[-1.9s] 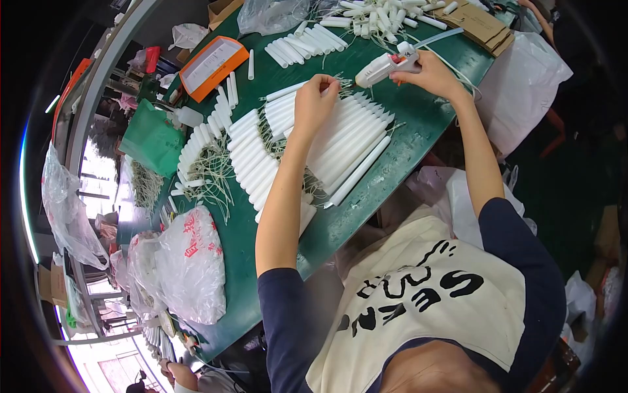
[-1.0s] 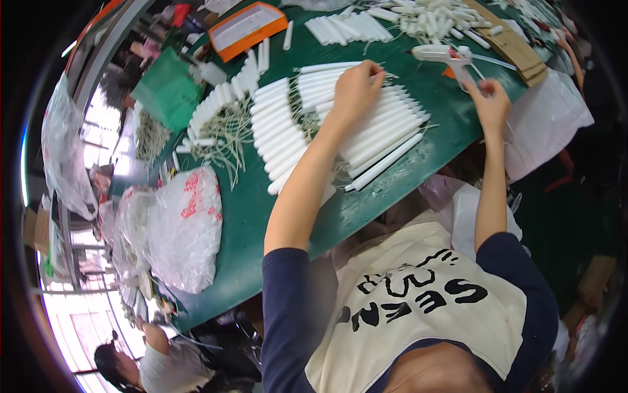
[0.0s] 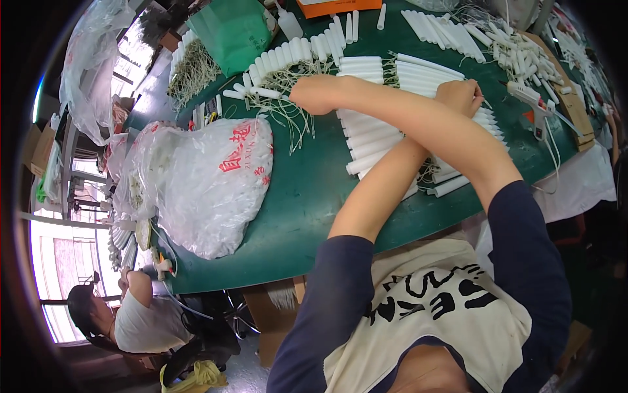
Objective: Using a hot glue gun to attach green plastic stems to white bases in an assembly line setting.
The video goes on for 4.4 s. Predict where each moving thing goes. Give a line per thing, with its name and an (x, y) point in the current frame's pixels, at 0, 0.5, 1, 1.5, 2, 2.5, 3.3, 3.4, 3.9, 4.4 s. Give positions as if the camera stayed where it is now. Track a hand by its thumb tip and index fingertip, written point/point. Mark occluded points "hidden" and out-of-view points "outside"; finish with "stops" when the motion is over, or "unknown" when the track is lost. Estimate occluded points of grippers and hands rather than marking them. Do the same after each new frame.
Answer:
white wired candle tube: (416, 110) (419, 111) (419, 111) (417, 111) (415, 110) (415, 104) (406, 101) stops
left hand: (479, 99)/(474, 95) (476, 100)/(473, 97) (476, 101)/(473, 98) (476, 102)/(472, 99) (475, 102)/(471, 99) (474, 102)/(471, 98) (468, 95)/(462, 89) (466, 90)/(460, 85) stops
right hand: (303, 106)/(304, 105) (295, 109)/(291, 108) (286, 112)/(280, 111) (292, 113)/(294, 112) (292, 107)/(288, 105) (285, 103)/(287, 100) (491, 90)/(492, 83) (490, 96)/(491, 90) (488, 100)/(492, 98) (482, 97)/(486, 95)

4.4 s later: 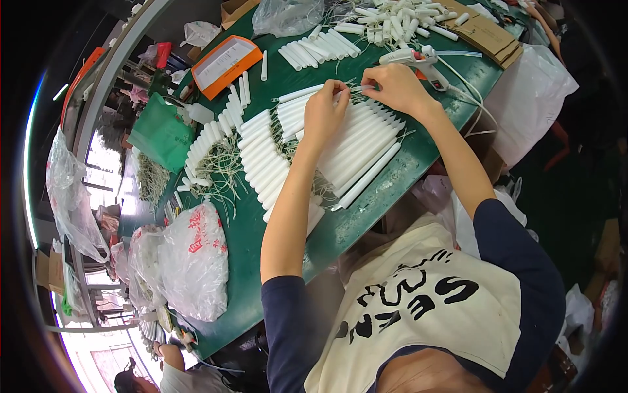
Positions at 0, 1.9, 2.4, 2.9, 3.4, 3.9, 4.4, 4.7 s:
white wired candle tube: (300, 134) (332, 104) (335, 106) (334, 100) (336, 103) (339, 103) (332, 99) (330, 97)
small translucent flame tip: (367, 88) (355, 92) (356, 94) (358, 81) (361, 86) (362, 92) (356, 84) (352, 82)
right hand: (366, 90)/(371, 84) (359, 93)/(359, 88) (357, 93)/(365, 91) (360, 78)/(368, 82) (370, 98)/(371, 94) (396, 76)/(395, 73) (392, 73)/(396, 76) (395, 87)/(404, 92)

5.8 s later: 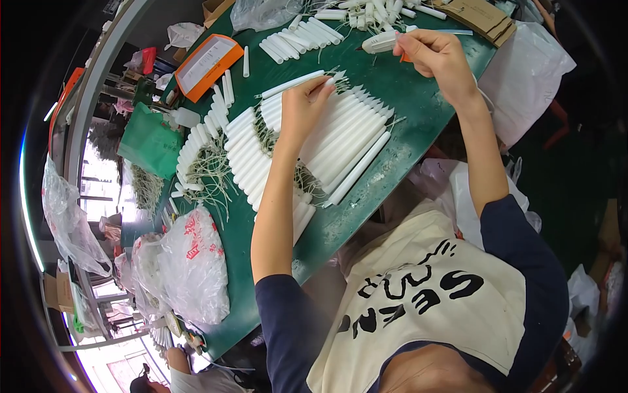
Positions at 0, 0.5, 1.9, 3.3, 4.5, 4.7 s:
white wired candle tube: (316, 92) (327, 100) (320, 115) stops
small translucent flame tip: (339, 76) (359, 88) stops
left hand: (332, 87)/(328, 79) (349, 89)/(348, 80) (327, 283)/(323, 279) (251, 215)/(250, 210) (201, 197)/(199, 195) (204, 197)/(200, 195)
right hand: (402, 37)/(395, 50) (451, 35)/(441, 51) (411, 200)/(372, 173) (383, 191)/(385, 186) (366, 209)/(366, 203) (384, 218)/(387, 212)

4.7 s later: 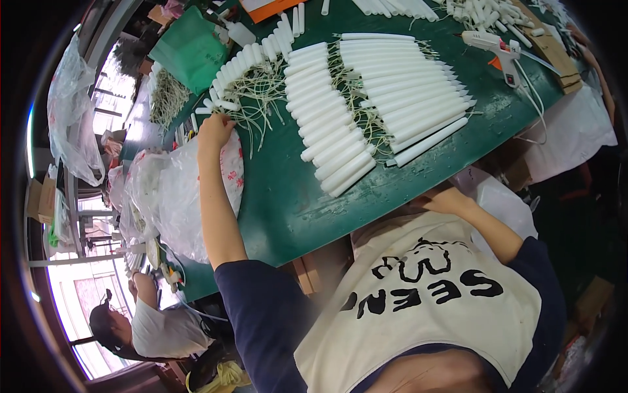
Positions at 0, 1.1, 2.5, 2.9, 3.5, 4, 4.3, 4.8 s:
white hot glue gun: (496, 46) (496, 46) (496, 46) (484, 45) (498, 50) (496, 53) (498, 57) (498, 60)
left hand: (233, 120)/(228, 118) (227, 121)/(225, 123) (416, 118)/(428, 114) (409, 50)/(407, 48) (413, 58)/(412, 57) (411, 58)/(411, 57) (409, 51)/(411, 50) (413, 57)/(413, 55)
right hand: (416, 199)/(420, 194) (490, 61)/(506, 49) (503, 88)/(499, 79) (491, 57)/(505, 54) (503, 63)/(513, 61) (503, 67)/(512, 65) (504, 71)/(512, 69) (505, 73)/(512, 70)

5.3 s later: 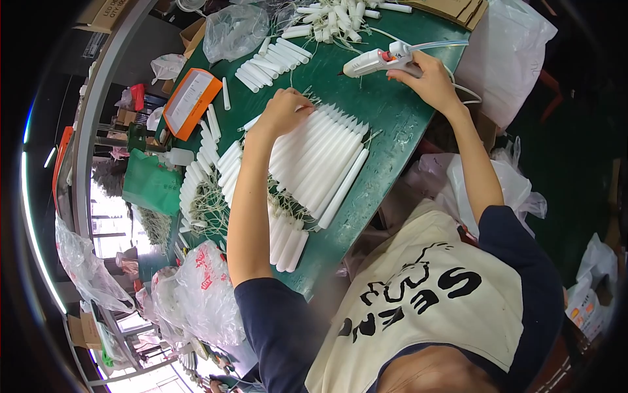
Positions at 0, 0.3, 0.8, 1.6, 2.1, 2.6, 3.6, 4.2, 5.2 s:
white hot glue gun: (381, 61) (382, 63) (381, 67) (352, 80) (345, 81) (344, 81) (343, 85) (351, 71) (346, 75)
white wired candle tube: hidden hidden (288, 114) (288, 122) (286, 125) (287, 125) (287, 126) (287, 125) (266, 161)
right hand: (390, 74)/(401, 61) (391, 76)/(400, 63) (385, 76)/(392, 60) (356, 91)/(363, 68) (350, 93)/(361, 70) (350, 93)/(359, 67) (350, 94)/(360, 72) (356, 83)/(372, 65) (386, 118)/(389, 113)

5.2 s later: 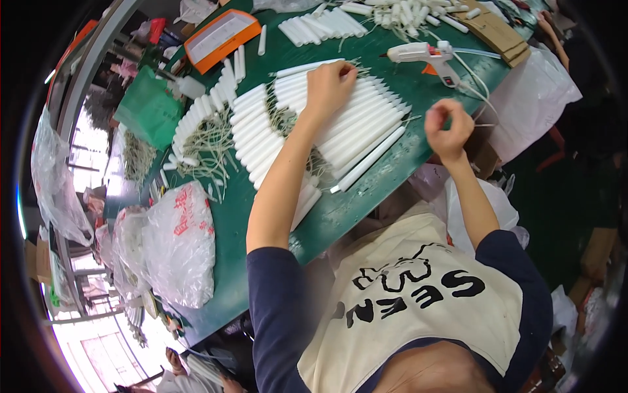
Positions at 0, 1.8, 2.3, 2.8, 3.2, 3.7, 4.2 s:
white wired candle tube: (302, 106) (308, 102) (298, 104) (297, 105) (297, 104) (297, 104) (333, 81)
small translucent flame tip: hidden (350, 42) (380, 61) (374, 68) (379, 63) (372, 66) (368, 65)
right hand: (431, 107)/(437, 103) (350, 49)/(345, 41) (382, 62)/(385, 59) (377, 68)/(377, 62) (379, 65)/(379, 59) (373, 67)/(374, 62) (371, 67)/(372, 59)

